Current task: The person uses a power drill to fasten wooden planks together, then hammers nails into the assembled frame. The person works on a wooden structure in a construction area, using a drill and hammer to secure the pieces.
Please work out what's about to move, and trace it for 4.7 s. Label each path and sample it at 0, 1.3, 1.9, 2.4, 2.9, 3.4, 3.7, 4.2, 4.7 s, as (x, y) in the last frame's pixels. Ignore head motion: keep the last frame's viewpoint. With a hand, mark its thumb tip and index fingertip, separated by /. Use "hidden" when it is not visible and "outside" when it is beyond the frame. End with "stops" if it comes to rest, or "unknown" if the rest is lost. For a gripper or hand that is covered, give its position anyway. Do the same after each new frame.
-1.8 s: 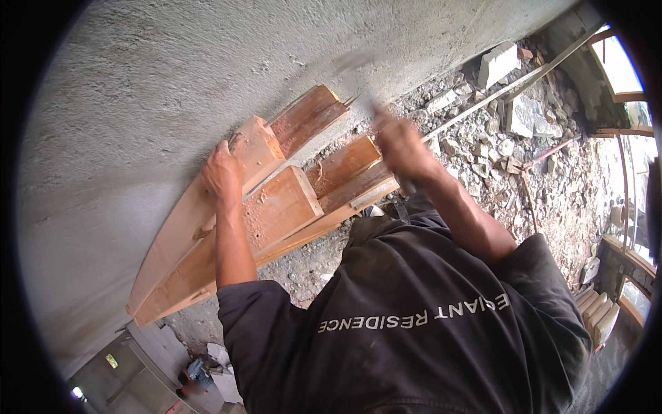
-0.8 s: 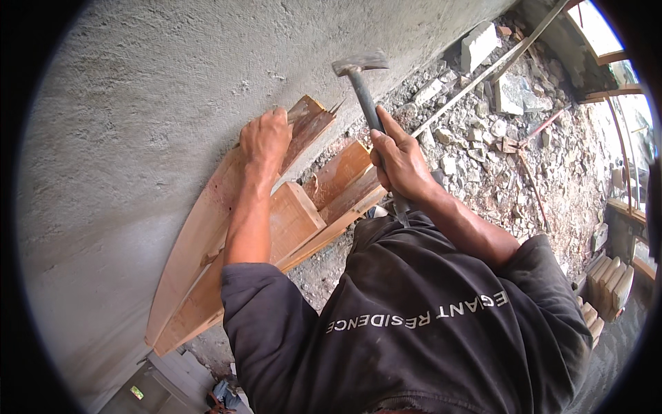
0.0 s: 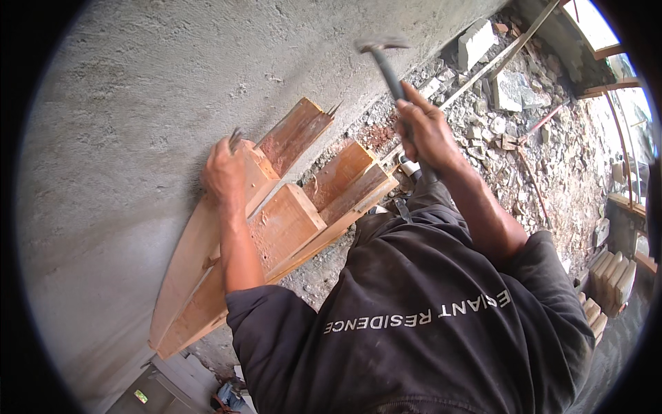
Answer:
hammer with dark handle: (398, 97) (357, 132) (391, 111) (385, 90) (428, 91) (438, 80) (387, 113) (431, 86) (419, 89)
left hand: (239, 141)/(229, 138) (232, 149)/(220, 152) (232, 152)/(221, 154) (231, 151)/(221, 152) (230, 151)/(221, 151) (232, 151)/(222, 153) (233, 155)/(222, 155) (231, 151)/(221, 151) (232, 149)/(222, 150)
right hand: (404, 107)/(405, 90) (383, 129)/(384, 110) (388, 125)/(392, 103) (382, 112)/(382, 88) (422, 97)/(429, 80) (429, 85)/(425, 74) (382, 126)/(386, 106) (418, 93)/(418, 78) (397, 102)/(401, 76)

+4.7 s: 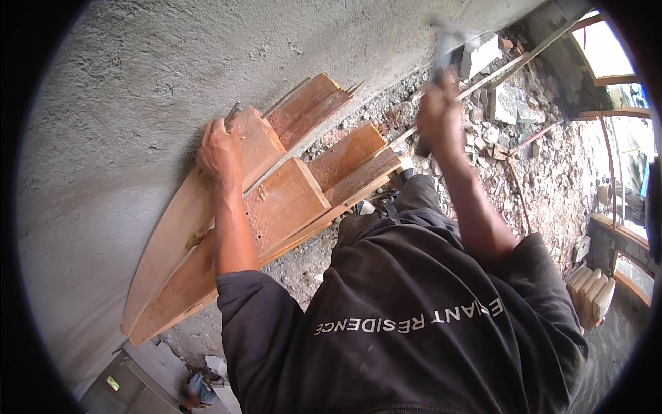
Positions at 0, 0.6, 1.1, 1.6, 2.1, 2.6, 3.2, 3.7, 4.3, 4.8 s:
hammer with dark handle: (439, 81) (381, 112) (396, 113) (397, 68) (396, 102) (400, 122) (426, 120) (418, 126) (395, 136) (351, 164)
bunch of short metal rods: (232, 115) (227, 120) (227, 120) (301, 121) (376, 157) (329, 134) (308, 127) (183, 174) (199, 232) (346, 205)
short metal rod: hidden hidden hidden hidden (384, 188) (356, 161) (319, 137) (202, 172) (207, 214) (217, 231)
left hand: (234, 119)/(222, 119) (228, 124)/(218, 123) (228, 126)/(218, 123) (331, 116)/(332, 125) (398, 156)/(390, 154) (350, 149)/(333, 144) (321, 138)/(308, 131) (204, 172)/(203, 177) (212, 223)/(214, 222) (369, 203)/(367, 206)
right hand: (417, 90)/(422, 67) (389, 134)/(386, 109) (391, 139)/(397, 112) (384, 93)/(373, 96) (402, 136)/(397, 139) (387, 138)/(381, 141) (411, 127)/(404, 132) (406, 142)/(403, 144) (384, 166)/(387, 166) (350, 194)/(354, 185)

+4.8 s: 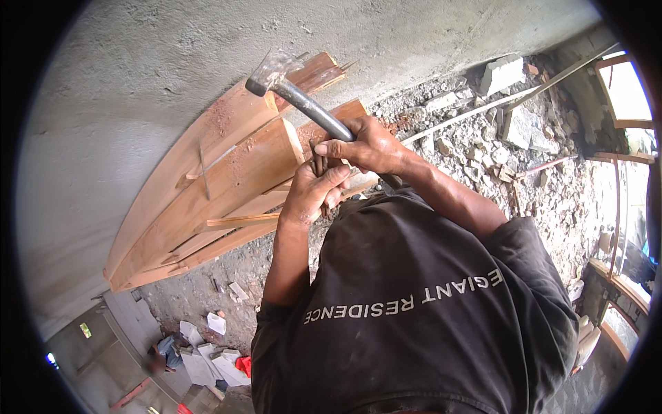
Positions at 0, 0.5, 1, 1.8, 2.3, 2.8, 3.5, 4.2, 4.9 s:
hammer with dark handle: (329, 124) (375, 99) (379, 94) (419, 109) (401, 110) (373, 109) (368, 108) (389, 94) (392, 101)
bunch of short metal rods: (320, 164) (289, 167) (331, 140) (261, 74) (279, 81) (282, 83) (283, 82) (227, 89) (223, 103)
short metal rod: hidden (345, 159) (343, 132) (272, 75) (300, 82) stops
left hand: (341, 166)/(340, 170) (307, 153)/(316, 164) (337, 139)/(330, 132) (271, 79)/(269, 79) (289, 91)/(282, 86) (291, 92)/(286, 86) (289, 90)/(285, 83) (229, 88)/(225, 84) (226, 99)/(222, 98)
right hand: (321, 149)/(331, 147) (360, 118)/(362, 126) (363, 109)/(362, 115) (405, 117)/(398, 122) (401, 118)/(396, 109) (373, 122)/(377, 107) (374, 118)/(386, 91) (385, 106)/(392, 89) (392, 116)/(398, 97)

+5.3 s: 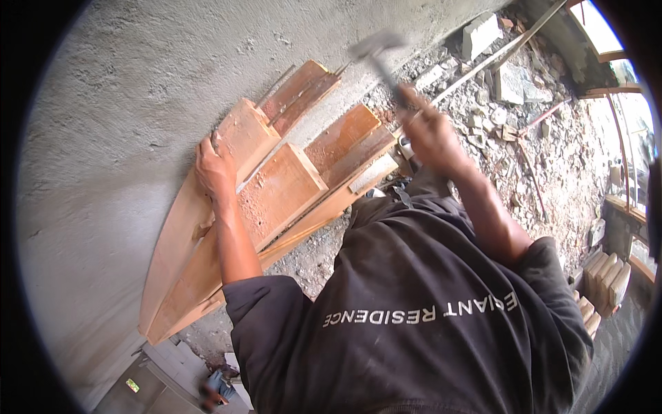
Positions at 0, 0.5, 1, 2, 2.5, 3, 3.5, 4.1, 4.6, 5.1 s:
hammer with dark handle: (400, 98) (460, 64) (474, 64) (363, 131) (372, 139) (446, 85) (460, 81) (438, 132) (423, 165) (463, 149)
bunch of short metal rods: (216, 142) (218, 144) (218, 139) (219, 139) (218, 142) (219, 141) (222, 130) (157, 157) (207, 188) (256, 104)
short metal rod: hidden hidden hidden hidden hidden hidden hidden (228, 203) (223, 221) (281, 123)
left hand: (218, 137)/(213, 137) (218, 137)/(213, 139) (220, 134)/(213, 137) (220, 133)/(215, 136) (219, 135)/(214, 137) (221, 136)/(215, 137) (224, 131)/(218, 132) (175, 152)/(175, 158) (218, 193)/(208, 195) (279, 112)/(274, 114)
right hand: (405, 116)/(403, 92) (443, 66)/(439, 54) (444, 73)/(447, 55) (412, 114)/(417, 86) (390, 148)/(382, 113) (428, 104)/(436, 70) (432, 97)/(443, 67) (434, 156)/(442, 113) (424, 188)/(428, 145) (463, 169)/(465, 131)

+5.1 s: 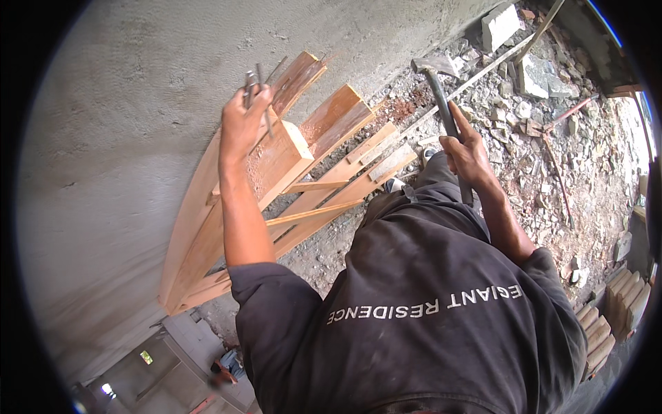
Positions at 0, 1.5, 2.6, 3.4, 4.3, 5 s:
hammer with dark handle: (449, 122) (462, 113) (451, 101) (367, 138) (388, 121) (432, 100)
bunch of short metal rods: (249, 88) (322, 96) (323, 96) (319, 94) (318, 92) (251, 143)
short metal rod: (265, 100) (315, 93) (309, 106) hidden hidden (308, 107)
left hand: (267, 92)/(267, 95) (321, 103)/(316, 99) (327, 106)/(323, 105) (326, 102)/(319, 109) (324, 103)/(318, 107) (252, 139)/(247, 131)
right hand: (447, 141)/(453, 105) (457, 128)/(467, 104) (448, 112)/(455, 92) (383, 151)/(378, 123) (395, 135)/(400, 111) (428, 116)/(436, 101)

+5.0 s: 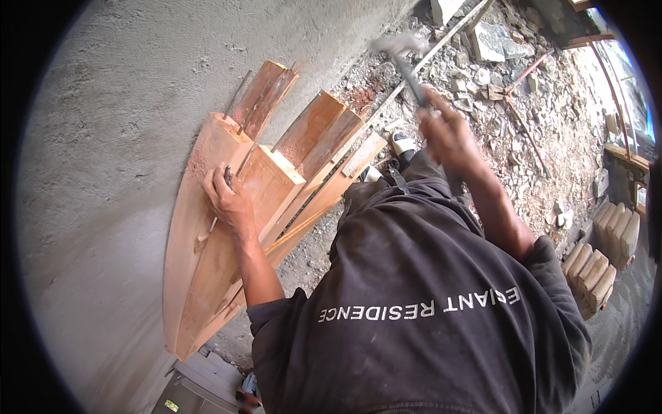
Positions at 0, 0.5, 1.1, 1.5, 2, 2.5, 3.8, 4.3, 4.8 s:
hammer with dark handle: (422, 98) (436, 93) (482, 72) (476, 71) (488, 66) (461, 74) (414, 99) (378, 146) (396, 181)
bunch of short metal rods: (228, 176) (230, 177) (231, 173) (232, 174) (233, 169) (233, 167) (232, 173) (197, 197) (360, 203)
left hand: (228, 171)/(221, 164) (228, 171)/(223, 163) (231, 170)/(224, 162) (232, 171)/(224, 162) (233, 169)/(225, 160) (233, 168)/(224, 159) (231, 168)/(224, 160) (205, 181)/(199, 172) (309, 193)/(344, 171)
right hand: (423, 117)/(423, 97) (432, 113)/(434, 88) (450, 100)/(446, 87) (459, 88)/(461, 65) (458, 92)/(457, 71) (418, 104)/(423, 73) (416, 126)/(415, 86) (380, 190)/(383, 157) (395, 217)/(403, 204)

